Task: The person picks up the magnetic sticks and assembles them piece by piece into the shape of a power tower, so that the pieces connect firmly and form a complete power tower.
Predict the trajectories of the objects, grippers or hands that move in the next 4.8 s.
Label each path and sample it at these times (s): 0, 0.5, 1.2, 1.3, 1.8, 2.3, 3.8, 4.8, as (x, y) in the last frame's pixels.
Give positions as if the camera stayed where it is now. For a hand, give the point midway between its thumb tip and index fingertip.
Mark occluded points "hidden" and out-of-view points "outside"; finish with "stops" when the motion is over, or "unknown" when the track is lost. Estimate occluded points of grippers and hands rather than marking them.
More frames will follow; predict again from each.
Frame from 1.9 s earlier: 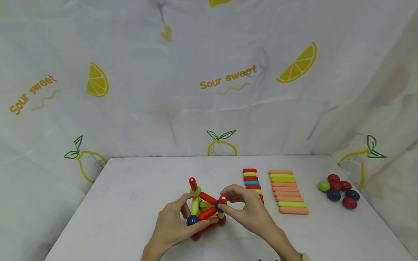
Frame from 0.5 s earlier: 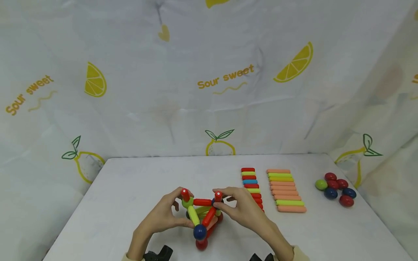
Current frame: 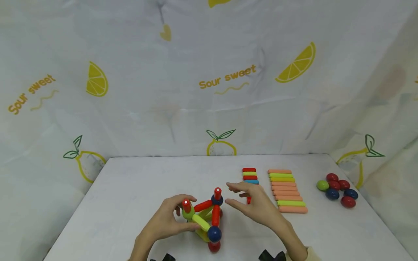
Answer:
short red magnetic stick: hidden (256, 211) (256, 217) (255, 216) (231, 213) (227, 218) stops
blue magnetic ball: (332, 194) (332, 194) (332, 194) (332, 194) (332, 194) (332, 194) (331, 197) (224, 175)
left hand: (204, 215) (211, 216) stops
right hand: (231, 195) (252, 211) (257, 222) (255, 220) (232, 212) (227, 218) (336, 198) (228, 178)

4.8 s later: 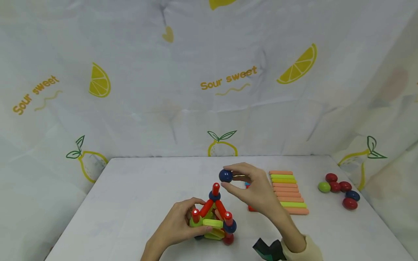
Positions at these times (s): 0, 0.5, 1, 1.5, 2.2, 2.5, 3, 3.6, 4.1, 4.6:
blue magnetic ball: (225, 175) (212, 180) stops
red magnetic ball: (350, 204) (350, 204) (350, 204) (348, 204) (346, 205) (324, 186) (248, 191) (232, 212) stops
right hand: (229, 179) (214, 183) (222, 181) (330, 179) (351, 206) (329, 186) (251, 194) (230, 215) (286, 182) (350, 188)

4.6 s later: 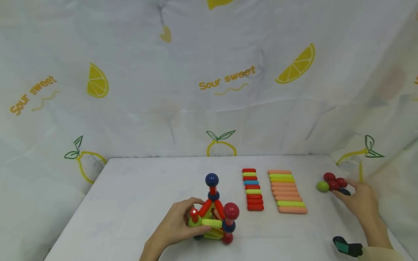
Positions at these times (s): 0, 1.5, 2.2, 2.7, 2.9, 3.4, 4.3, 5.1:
blue magnetic ball: (344, 192) (206, 195) (189, 209) stops
long peach magnetic stick: (293, 210) (293, 210) (293, 210) (293, 210) (293, 210) (291, 210) (278, 194) (210, 198)
left hand: (214, 217) (215, 217) (212, 220) (204, 213) (198, 211) (196, 210) (200, 216) (199, 217)
right hand: (348, 187) (207, 200) (189, 218) (255, 182) (277, 188) (288, 212) (274, 193) (207, 198)

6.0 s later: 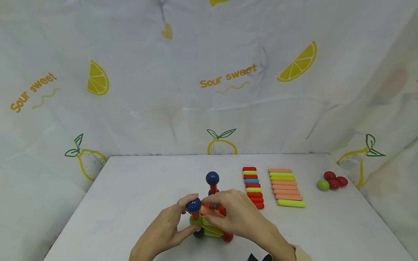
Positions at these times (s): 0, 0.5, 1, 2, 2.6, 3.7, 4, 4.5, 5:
magnetic stick and ball tower: (210, 217) (212, 214) (201, 206) (212, 213) stops
blue magnetic ball: (212, 178) (212, 178) (214, 177) (230, 200) stops
red magnetic ball: (232, 209) (232, 209) (202, 210) (194, 214) (194, 211) (194, 207) stops
blue magnetic ball: (193, 204) (192, 203) (183, 181) (205, 180) (210, 178) stops
long peach magnetic stick: (210, 212) (212, 214) (191, 198) (202, 198) (205, 197) stops
long lime green magnetic stick: (291, 204) (291, 204) (288, 205) (285, 207) (269, 191) (211, 194) (211, 205) (212, 211) (212, 213)
left hand: (202, 214) (207, 218) (194, 204) (212, 209) (217, 209) (202, 211) stops
right hand: (207, 214) (235, 185) (271, 183) (286, 211) (268, 192) (210, 195) (209, 208) (209, 214) (208, 214)

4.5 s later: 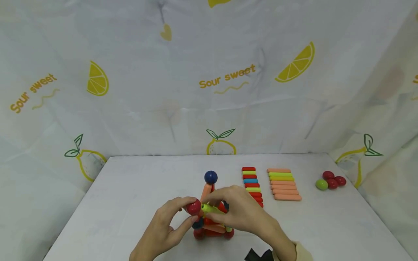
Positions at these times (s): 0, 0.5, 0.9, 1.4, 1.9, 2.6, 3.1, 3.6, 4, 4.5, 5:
magnetic stick and ball tower: (212, 215) (211, 214) (213, 211) (208, 209) (205, 205) (210, 205) (213, 203) (212, 200) (208, 200) stops
blue magnetic ball: (230, 201) (230, 201) (230, 201) (221, 210) (210, 208) (208, 209) (201, 201) (198, 195) (194, 192) stops
red magnetic ball: (193, 207) (194, 206) (194, 207) (188, 195) (186, 185) (193, 180) (200, 171) (204, 167) stops
blue magnetic ball: (211, 177) (211, 177) (211, 177) (217, 178) (218, 176) (225, 181) (230, 184) (227, 187) (227, 186) hidden hidden
long peach magnetic stick: (206, 193) (206, 193) (206, 193) (206, 192) (206, 187) (212, 188) (215, 186) (215, 184) hidden hidden hidden
long lime green magnetic stick: (211, 210) (211, 212) (214, 214) (205, 210) (196, 201) (199, 196) (201, 187) (202, 182) stops
long peach magnetic stick: (287, 197) (287, 197) (287, 197) (285, 197) (284, 197) (281, 199) (273, 185) (228, 179) (211, 187) (211, 194) (209, 195)
left hand: (202, 210) (205, 210) (211, 219) (203, 209) (195, 201) (210, 206) (206, 211) (203, 209) (201, 207) stops
right hand: (209, 213) (208, 213) (231, 190) (268, 182) (282, 196) (283, 201) (269, 185) (231, 183) (211, 189) (210, 197) (208, 197)

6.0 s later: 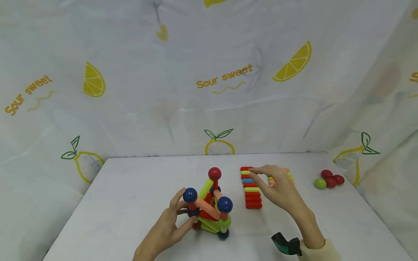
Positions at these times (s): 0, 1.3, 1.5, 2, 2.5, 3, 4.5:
blue magnetic ball: (190, 195) (198, 200) (198, 200) (198, 200) (198, 200) (195, 198) (195, 183)
red magnetic ball: (214, 174) (214, 174) (214, 174) (214, 174) (214, 174) (214, 174) (228, 186)
blue magnetic ball: (225, 204) (233, 202) (233, 202) (233, 202) (233, 202) hidden (210, 216)
long peach magnetic stick: (218, 196) (222, 195) (222, 195) hidden hidden hidden (220, 209)
short red magnetic stick: (253, 205) (248, 184) (235, 180) (216, 199) (216, 200) (214, 201) (202, 200)
left hand: (196, 205) (204, 211) (204, 211) (203, 211) (203, 211) (200, 208) (214, 202)
right hand: (254, 177) (248, 189) (235, 186) (213, 204) (212, 207) (212, 205) (253, 205)

